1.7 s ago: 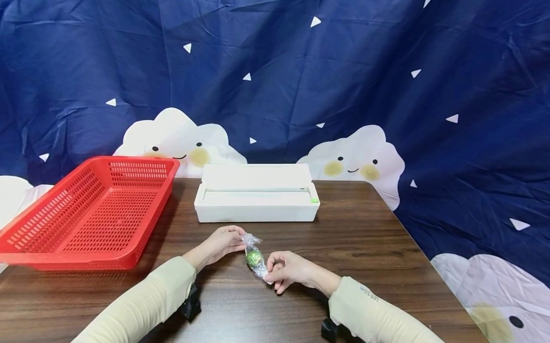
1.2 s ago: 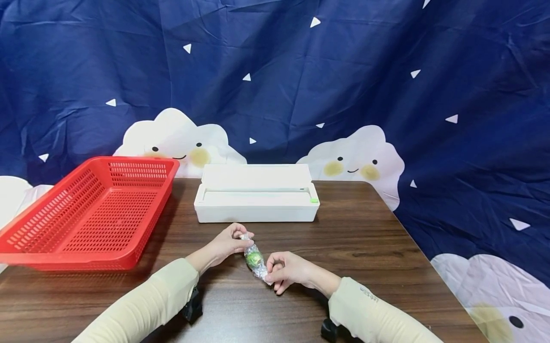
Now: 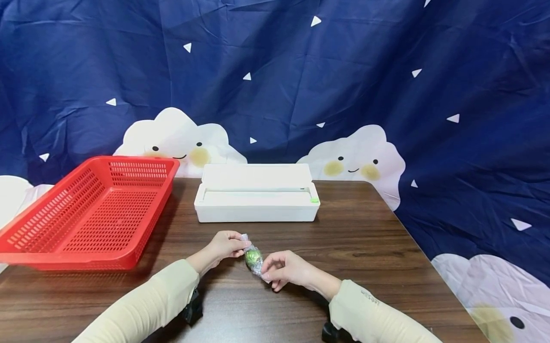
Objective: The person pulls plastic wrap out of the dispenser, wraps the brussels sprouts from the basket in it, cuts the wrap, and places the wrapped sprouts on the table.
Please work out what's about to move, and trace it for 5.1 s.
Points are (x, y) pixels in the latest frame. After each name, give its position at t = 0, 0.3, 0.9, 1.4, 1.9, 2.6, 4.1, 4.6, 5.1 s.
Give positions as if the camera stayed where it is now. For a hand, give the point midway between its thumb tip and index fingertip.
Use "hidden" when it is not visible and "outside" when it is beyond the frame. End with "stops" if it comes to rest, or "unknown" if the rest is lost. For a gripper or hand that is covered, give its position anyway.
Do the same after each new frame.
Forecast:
plastic-wrapped brussels sprout: (253, 258) (252, 257) (255, 257) (256, 259) (257, 259) (258, 260) (263, 255) stops
left hand: (255, 244) (254, 243) (256, 245) (259, 247) (260, 247) (261, 248) stops
right hand: (270, 275) (267, 273) (266, 265) (267, 257) (266, 253) (265, 253) (269, 244) stops

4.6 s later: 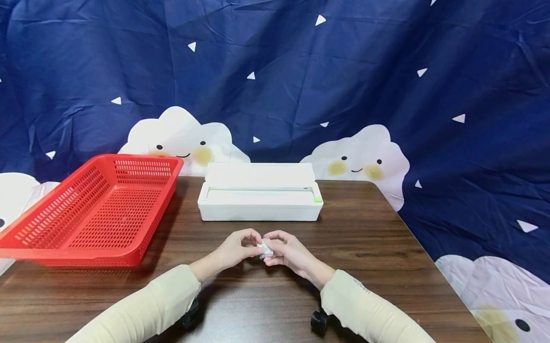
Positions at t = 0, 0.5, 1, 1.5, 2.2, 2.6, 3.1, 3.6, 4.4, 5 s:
plastic-wrapped brussels sprout: (266, 252) (266, 251) (267, 250) (266, 245) (262, 238) stops
left hand: (268, 247) (266, 250) (268, 250) (271, 238) (266, 231) (267, 233) (266, 237) stops

